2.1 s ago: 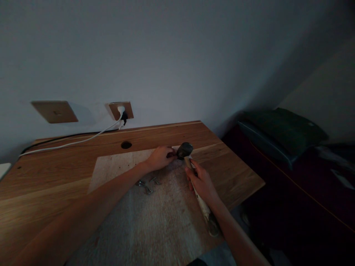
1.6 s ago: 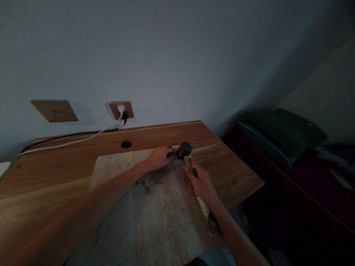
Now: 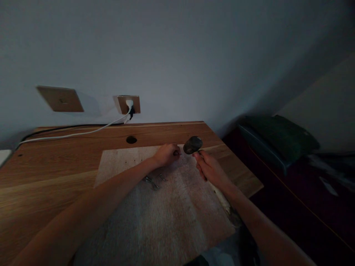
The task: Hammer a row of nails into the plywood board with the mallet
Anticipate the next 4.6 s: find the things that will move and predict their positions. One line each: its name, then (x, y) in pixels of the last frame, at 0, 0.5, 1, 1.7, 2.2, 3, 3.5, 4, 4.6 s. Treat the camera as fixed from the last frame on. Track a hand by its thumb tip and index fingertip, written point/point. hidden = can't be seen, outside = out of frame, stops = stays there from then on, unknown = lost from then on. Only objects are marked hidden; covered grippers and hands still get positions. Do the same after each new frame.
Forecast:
mallet with dark head and pale handle: (193, 146) (192, 146) (193, 146) (192, 145) (189, 150) (193, 156) stops
small metal nail: hidden hidden hidden hidden hidden hidden (161, 177) (162, 175) (166, 156)
left hand: (176, 156)/(179, 156) (177, 156)/(180, 156) (177, 155)/(180, 157) (178, 156)/(179, 157) (177, 155)/(180, 157) (177, 155)/(180, 156) (158, 165)/(161, 171) (156, 171)/(158, 177) (164, 162)/(165, 162)
right hand: (194, 154)/(193, 160) (193, 155)/(191, 161) (193, 155)/(191, 160) (192, 155)/(190, 158) (191, 158)/(188, 161) (195, 163)/(191, 166) stops

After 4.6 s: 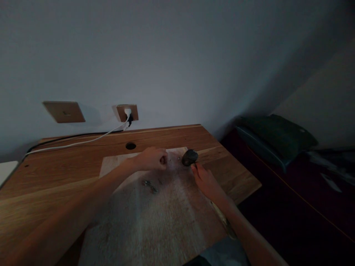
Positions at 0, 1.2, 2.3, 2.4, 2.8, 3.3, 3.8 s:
mallet with dark head and pale handle: (190, 159) (191, 159) (177, 153) stops
small metal nail: (165, 160) (170, 157) stops
left hand: (162, 165)/(164, 166) (168, 159)/(170, 160) (167, 160)/(174, 150) stops
right hand: (193, 167)/(190, 168) (193, 167)/(190, 168) (181, 160)/(180, 163) stops

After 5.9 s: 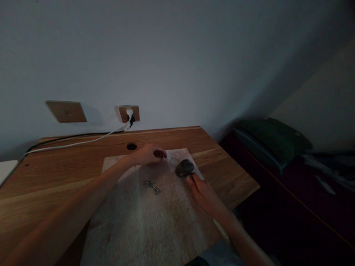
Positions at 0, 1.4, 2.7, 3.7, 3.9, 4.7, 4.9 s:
mallet with dark head and pale handle: (185, 169) (172, 156) (177, 167) (177, 168) (177, 168) (168, 157) (164, 157)
small metal nail: hidden (150, 183) (148, 188) (156, 159) stops
left hand: (158, 159)/(166, 160) (160, 162)/(168, 154) (147, 185)/(154, 184) (154, 163)/(157, 161) (154, 164)/(157, 162) (153, 163)/(159, 156) (152, 163)/(159, 156)
right hand: (189, 178)/(186, 181) (176, 164)/(174, 166) (181, 177)/(178, 179) (181, 177)/(179, 179) (181, 177)/(179, 180) (172, 167)/(170, 170) (168, 165)/(166, 168)

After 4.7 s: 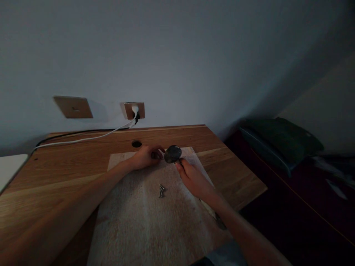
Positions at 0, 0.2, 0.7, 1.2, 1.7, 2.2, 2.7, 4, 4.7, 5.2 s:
mallet with dark head and pale handle: (173, 155) (169, 155) (170, 158) (174, 165) stops
small metal nail: hidden hidden hidden hidden (160, 190) (145, 161) (147, 156) (149, 158) stops
left hand: (158, 161)/(164, 154) (157, 161)/(164, 154) (158, 161)/(165, 155) (157, 180)/(159, 178) (155, 187)/(156, 187) (141, 161)/(145, 161) (148, 157)/(150, 162) stops
right hand: (177, 165)/(175, 168) (173, 163)/(171, 166) (175, 168)/(172, 169) (179, 175)/(177, 177) stops

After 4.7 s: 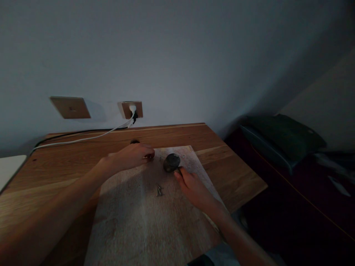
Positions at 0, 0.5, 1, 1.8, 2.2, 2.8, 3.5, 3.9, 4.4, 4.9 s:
mallet with dark head and pale handle: (172, 164) (172, 164) (172, 164) (172, 164) (172, 163) (173, 164) (162, 155) (161, 156) (172, 165) (171, 165)
small metal nail: hidden hidden hidden hidden hidden (159, 186) (159, 186) (159, 186) (160, 185) (154, 173)
left hand: (148, 158)/(149, 161) (148, 156)/(151, 161) (148, 157)/(149, 162) (149, 158)/(150, 161) (147, 157)/(151, 162) (151, 162)/(152, 159) (149, 161)/(153, 161) (149, 161)/(153, 162) (156, 181)/(154, 185) (151, 175)/(152, 176)
right hand: (176, 173)/(174, 176) (176, 173)/(174, 176) (176, 173)/(174, 176) (176, 173)/(175, 177) (176, 173)/(174, 177) (176, 173)/(175, 176) (165, 165)/(164, 169) (165, 165)/(164, 169) (175, 175)/(173, 179) (175, 174)/(173, 179)

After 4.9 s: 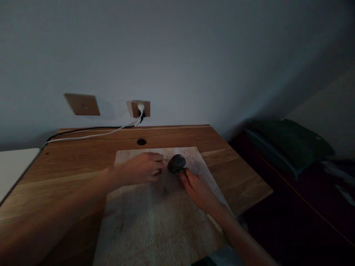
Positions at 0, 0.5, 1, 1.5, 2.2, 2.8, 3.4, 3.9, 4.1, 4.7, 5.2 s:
mallet with dark head and pale handle: (177, 165) (177, 165) (176, 164) (177, 165) (177, 165) (177, 164) (176, 165) (176, 165) (176, 164) (163, 153) (160, 155)
small metal nail: (160, 171) (152, 155) (152, 158) stops
left hand: (157, 173)/(158, 175) (148, 160)/(154, 157) (149, 160)/(154, 159) (150, 160)/(153, 159) (149, 157)/(152, 158) (149, 159)/(151, 161) (148, 161)/(151, 162) (149, 161)/(153, 156) (149, 161)/(154, 156) (150, 162)/(151, 160) (148, 163)/(152, 161)
right hand: (181, 174)/(178, 178) (180, 174)/(178, 178) (181, 174)/(179, 178) (180, 174)/(178, 179) (180, 174)/(178, 179) (180, 174)/(178, 179) (180, 174)/(178, 179) (180, 174)/(178, 179) (180, 175)/(178, 180) (167, 162)/(166, 167) (164, 164)/(163, 168)

